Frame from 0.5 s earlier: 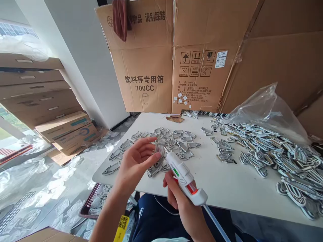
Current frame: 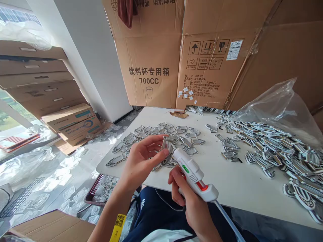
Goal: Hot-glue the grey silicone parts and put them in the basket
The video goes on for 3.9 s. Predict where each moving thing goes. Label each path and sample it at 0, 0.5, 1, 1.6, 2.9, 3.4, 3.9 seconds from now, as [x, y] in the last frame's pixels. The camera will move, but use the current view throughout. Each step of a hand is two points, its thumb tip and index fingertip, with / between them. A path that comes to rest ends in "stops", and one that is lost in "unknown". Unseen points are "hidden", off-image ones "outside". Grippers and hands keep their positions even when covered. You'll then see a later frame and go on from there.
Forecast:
grey silicone part: [166, 150] [168, 152] [168, 152] [158, 147] [165, 146] [166, 147] [163, 144]
left hand: [170, 150]/[168, 139] [172, 153]/[169, 140] [171, 153]/[168, 140] [162, 146]/[167, 140] [167, 149]/[164, 139] [170, 152]/[165, 143] [163, 149]/[163, 143]
right hand: [174, 167]/[172, 182] [176, 168]/[177, 186] [176, 167]/[176, 182] [174, 163]/[177, 174] [171, 167]/[173, 183] [174, 167]/[176, 175] [175, 166]/[178, 179]

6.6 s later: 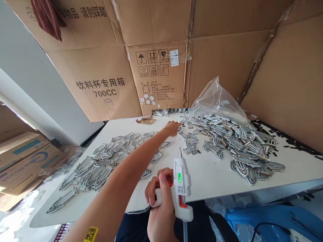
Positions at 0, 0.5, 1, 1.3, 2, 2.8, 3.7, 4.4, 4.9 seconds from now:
white hot glue gun: [182, 184] [188, 184] [178, 177] [156, 182] [142, 193] [142, 189] [144, 193] [143, 189] [142, 189]
grey silicone part: [176, 137] [176, 139] [129, 154] [107, 163] [108, 168] [107, 168] [105, 160] [111, 163] [108, 170]
left hand: [182, 133]/[182, 127] [176, 144]/[178, 139] [137, 156]/[135, 156] [112, 163]/[104, 160] [111, 174]/[112, 167] [108, 170]/[112, 168] [109, 164]/[111, 156] [114, 163]/[114, 154] [114, 170]/[115, 163]
right hand: [163, 171]/[159, 181] [169, 171]/[166, 180] [158, 171]/[156, 180] [137, 181]/[140, 187] [122, 192]/[130, 204] [123, 188]/[133, 197] [122, 194]/[129, 206] [124, 189]/[134, 199] [121, 190]/[132, 195]

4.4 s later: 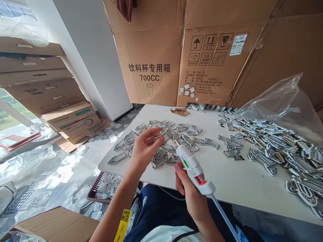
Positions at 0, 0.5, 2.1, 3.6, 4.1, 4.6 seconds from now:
white hot glue gun: [192, 167] [191, 167] hidden hidden [205, 183] [211, 185]
grey silicone part: [164, 137] [167, 141] [165, 142] [154, 110] hidden hidden
grey silicone part: [212, 143] [212, 143] [212, 143] [212, 143] [212, 143] [217, 139]
left hand: [167, 137]/[164, 130] [173, 143]/[169, 138] [170, 143]/[172, 143] [158, 107]/[155, 107] unknown

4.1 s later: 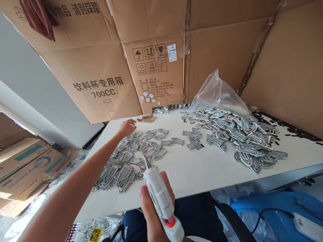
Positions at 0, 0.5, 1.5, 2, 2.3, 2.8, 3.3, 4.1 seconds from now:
white hot glue gun: [160, 198] [170, 196] [173, 195] [155, 193] [150, 194] [151, 192] [152, 192] [150, 183]
grey silicone part: [177, 141] [181, 139] [176, 128] [115, 157] [115, 166] [108, 173] [108, 176] [108, 167]
right hand: [143, 181]/[150, 193] [148, 182]/[153, 191] [153, 184]/[155, 191] [135, 187]/[130, 196] [129, 192]/[128, 206] [131, 192]/[132, 203] [132, 191]/[136, 208] [132, 185]/[140, 196]

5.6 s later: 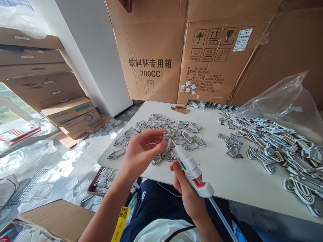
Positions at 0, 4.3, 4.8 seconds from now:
grey silicone part: hidden [222, 153] [174, 136]
left hand: [170, 143]/[168, 134] [224, 154]/[222, 152] [178, 142]/[173, 142]

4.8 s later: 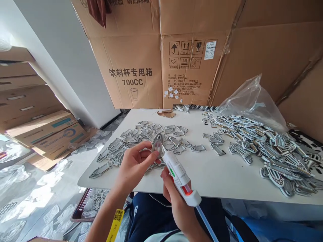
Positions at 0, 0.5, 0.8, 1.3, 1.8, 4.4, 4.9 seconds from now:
grey silicone part: [157, 146] [157, 152] [158, 153] [151, 152] [146, 144] [149, 165] [149, 165]
left hand: [161, 151]/[157, 152] [162, 162]/[157, 159] [160, 160]/[156, 162] [148, 157]/[154, 153] [148, 149]/[147, 150] [152, 158]/[153, 148] [152, 159]/[153, 148]

